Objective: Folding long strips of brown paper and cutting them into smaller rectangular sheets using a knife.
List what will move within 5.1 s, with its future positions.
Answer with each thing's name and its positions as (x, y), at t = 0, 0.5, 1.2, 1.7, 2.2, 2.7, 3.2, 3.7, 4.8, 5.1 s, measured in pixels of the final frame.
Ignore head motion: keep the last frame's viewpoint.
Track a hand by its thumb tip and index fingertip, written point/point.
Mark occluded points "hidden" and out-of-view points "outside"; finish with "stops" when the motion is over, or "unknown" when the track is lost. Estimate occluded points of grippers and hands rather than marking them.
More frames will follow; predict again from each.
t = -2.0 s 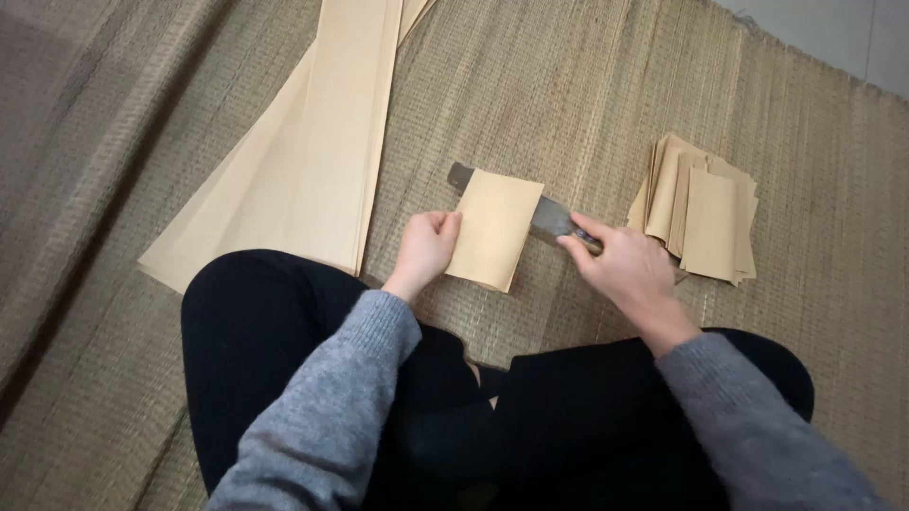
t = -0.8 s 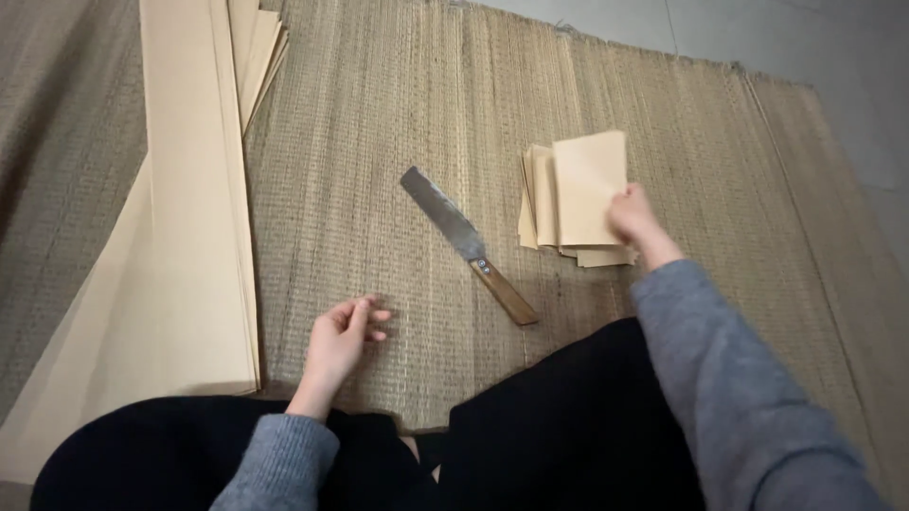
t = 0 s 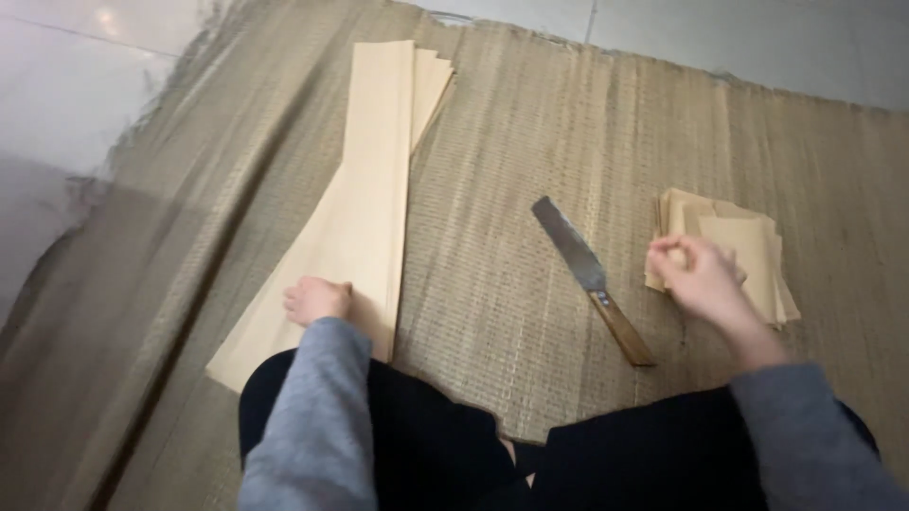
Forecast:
long brown paper strip: (372, 192) (365, 197) (525, 315) (528, 322) (526, 324) (518, 320) (563, 329) (562, 331) (568, 352) (571, 355)
left hand: (350, 285)/(307, 288) (338, 269)/(335, 277) (506, 353)/(524, 376) (506, 330)/(504, 314) (484, 299)/(520, 322) (500, 299)/(492, 292) (543, 317)/(542, 313) (543, 320)/(541, 316) (552, 337)/(547, 333) (554, 336)/(548, 333)
right hand: (652, 254)/(653, 254) (593, 300)/(595, 293) (547, 328)/(529, 321) (545, 318)/(548, 331) (540, 330)/(550, 302) (557, 297)/(564, 250) (593, 262)/(594, 247) (594, 265)/(591, 252) (565, 266)/(562, 260) (569, 266)/(566, 265)

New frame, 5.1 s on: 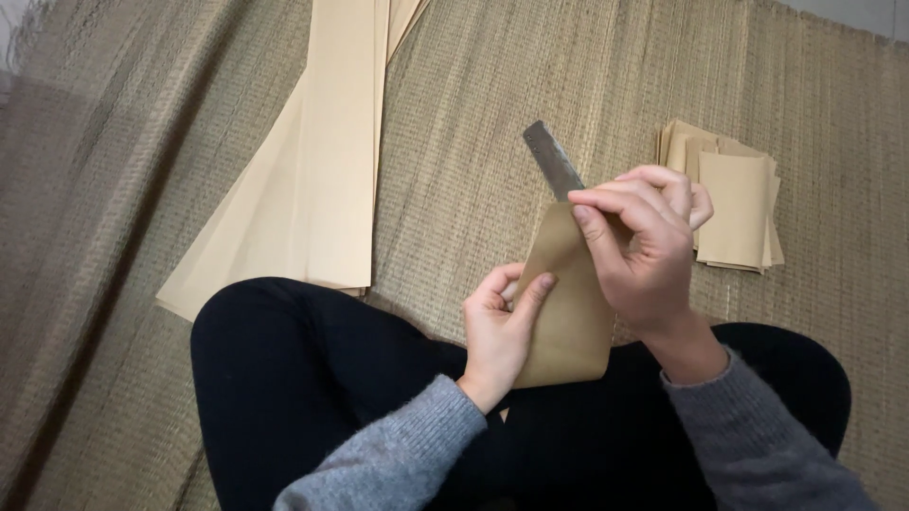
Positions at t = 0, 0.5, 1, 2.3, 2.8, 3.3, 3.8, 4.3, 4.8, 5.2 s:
knife with wooden handle: (565, 182) (565, 182) (565, 182) (565, 182) (565, 182) (565, 182) (565, 182) (563, 227) (559, 233) (553, 253)
long brown paper strip: (568, 301) (634, 252) (570, 211) (510, 290) (512, 297) (537, 271) (504, 277) (471, 250) (463, 249) (461, 247)
left hand: (549, 280)/(542, 276) (531, 304)/(516, 305) (393, 208)/(406, 221) (491, 260)/(492, 254) (489, 265)/(487, 263) (460, 249)/(457, 247) (475, 239)/(480, 235) (428, 213)/(443, 219) (408, 210)/(422, 216) (425, 216)/(432, 219)
right hand: (577, 203)/(573, 202) (799, 135)/(798, 133) (758, 151)/(754, 149) (496, 259)/(496, 254) (492, 260)/(495, 260) (558, 215)/(552, 222) (589, 194)/(578, 200) (571, 259)/(596, 255) (620, 258)/(631, 227) (607, 272)/(615, 235)

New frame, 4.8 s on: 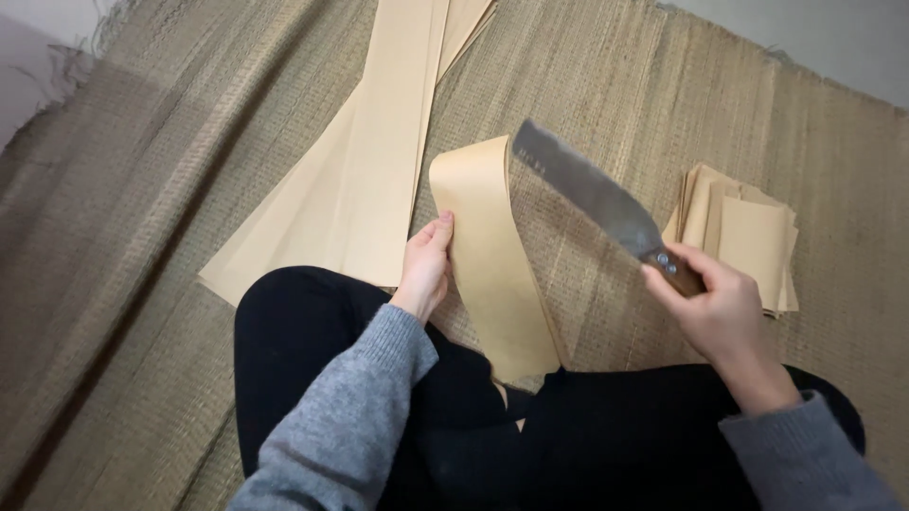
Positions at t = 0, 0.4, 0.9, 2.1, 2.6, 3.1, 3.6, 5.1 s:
knife with wooden handle: (625, 224) (614, 243) (620, 229) (604, 229) stops
long brown paper strip: (494, 255) (494, 253) (523, 257) (529, 249) (576, 179) (503, 245) (537, 289) (565, 243)
left hand: (447, 213)/(459, 221) (463, 220)/(469, 224) (495, 240)/(499, 237) (480, 231)/(474, 232) (453, 203)/(473, 221) (497, 226)/(493, 232) (534, 265)/(520, 295) (519, 258)/(509, 255)
right hand: (649, 275)/(661, 247) (634, 288)/(644, 255) (627, 270)/(636, 238) (566, 255)/(561, 256) (606, 233)/(600, 241) (539, 279)/(554, 252) (563, 249)/(565, 231) (629, 218)/(633, 209)

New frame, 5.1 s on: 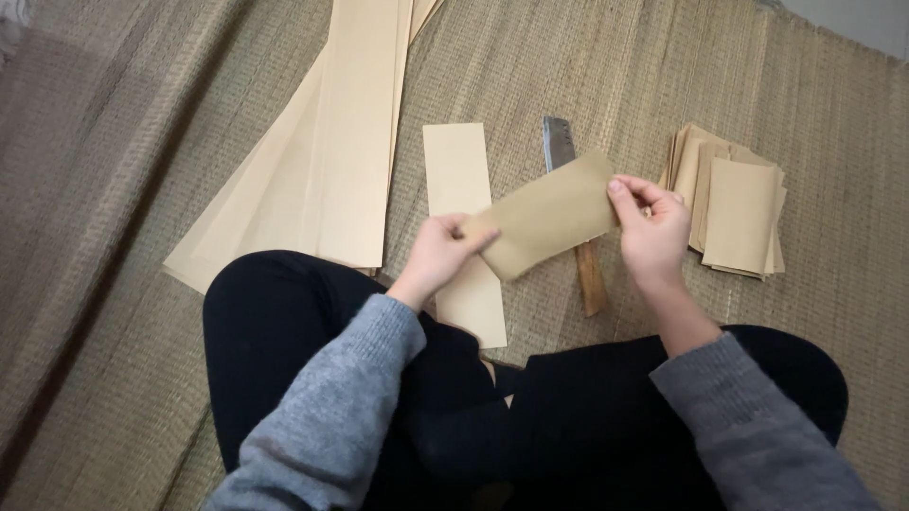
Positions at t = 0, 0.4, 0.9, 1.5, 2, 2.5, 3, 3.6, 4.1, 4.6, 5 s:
knife with wooden handle: (574, 216) (574, 216) (574, 216) (574, 216) (574, 216) (574, 216) (574, 216) (578, 207) (595, 214) (586, 222) (569, 229)
long brown paper strip: (547, 216) (550, 205) (533, 214) (519, 222) (517, 235) (523, 262) (505, 259) (471, 216) (455, 208) (458, 209) (493, 235)
left hand: (499, 234)/(489, 231) (385, 198)/(408, 196) (459, 205)/(464, 219) (451, 204)/(454, 196) (510, 241)/(512, 237) (501, 237)/(505, 235) (502, 236)/(495, 231) (455, 202)/(463, 209) (435, 197)/(447, 198) (435, 198)/(445, 202) (469, 210)/(474, 218)
right hand: (612, 187)/(616, 177) (624, 196)/(624, 193) (607, 200)/(606, 195) (594, 211)/(611, 197) (525, 240)/(528, 236) (552, 220)/(547, 218) (572, 212)/(563, 202) (573, 239)/(594, 224) (637, 243)/(653, 211) (618, 249)/(636, 214) (602, 255)/(607, 218)

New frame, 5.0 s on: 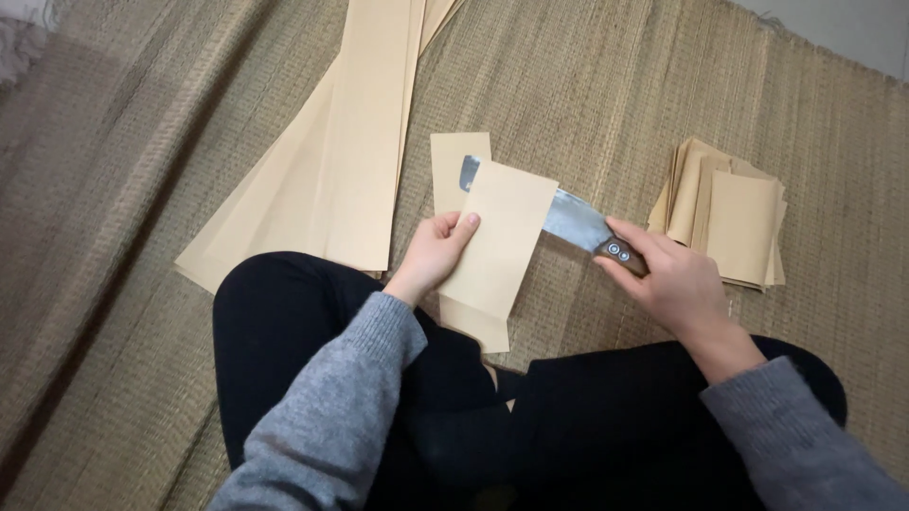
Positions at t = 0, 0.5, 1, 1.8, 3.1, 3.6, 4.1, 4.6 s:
knife with wooden handle: (579, 224) (567, 228) (625, 202) (591, 207) stops
long brown paper strip: (500, 238) (503, 228) (498, 219) (737, 207) (745, 227) stops
half-length brown paper strip: (457, 196) (457, 196) (457, 196) (472, 237) (543, 246) (492, 214) (537, 276) (536, 280)
left hand: (476, 214)/(480, 223) (467, 221)/(472, 241) (461, 214)/(470, 225) (464, 257)/(424, 241) (505, 242)/(503, 233) (484, 203)/(476, 193) (537, 258)/(528, 271) (540, 259)/(526, 282)
right hand: (607, 260)/(611, 224) (585, 259)/(587, 236) (626, 228)/(642, 216) (774, 217)/(773, 215) (596, 216)/(585, 228) (536, 257)/(540, 275) (568, 234)/(581, 202) (570, 230)/(566, 221)

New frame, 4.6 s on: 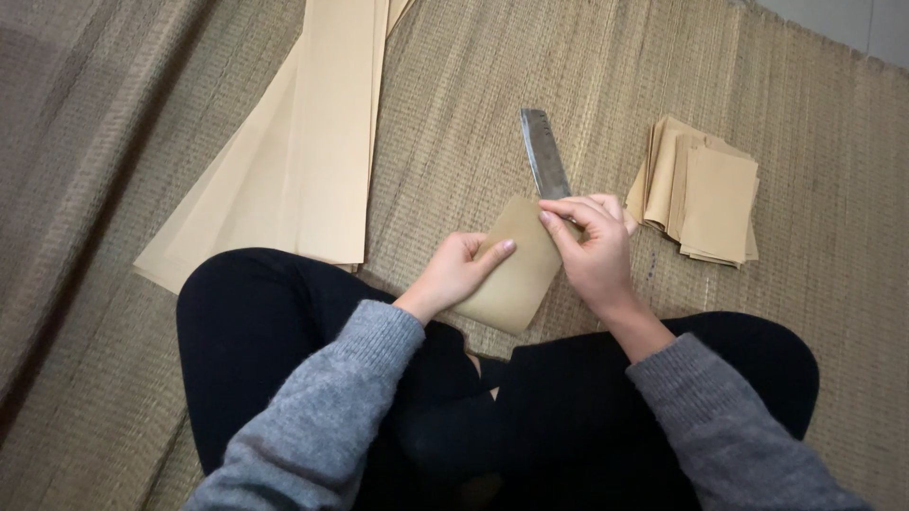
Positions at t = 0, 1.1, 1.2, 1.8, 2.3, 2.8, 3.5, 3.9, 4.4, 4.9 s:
knife with wooden handle: (554, 190) (554, 190) (554, 190) (554, 190) (554, 190) (554, 190) (556, 204) (591, 153) (585, 195) (566, 215)
half-length brown paper strip: (511, 267) (501, 212) (496, 215) (515, 280) (513, 291) (526, 259) (475, 224) (457, 209) (445, 204) (478, 230)
left hand: (516, 245)/(502, 269) (420, 180)/(426, 189) (416, 177)/(423, 188) (502, 243)/(506, 239) (506, 247)/(504, 246) (472, 225)/(473, 224) (456, 192)/(464, 204) (429, 186)/(440, 197) (416, 187)/(428, 189) (461, 202)/(463, 207)
right hand: (544, 215)/(540, 206) (569, 200)/(568, 194) (562, 203)/(562, 199) (515, 230)/(517, 219) (513, 239)/(514, 229) (558, 209)/(555, 205) (546, 237)/(573, 221) (610, 204)/(620, 179) (608, 233)/(628, 204) (592, 250)/(597, 208)

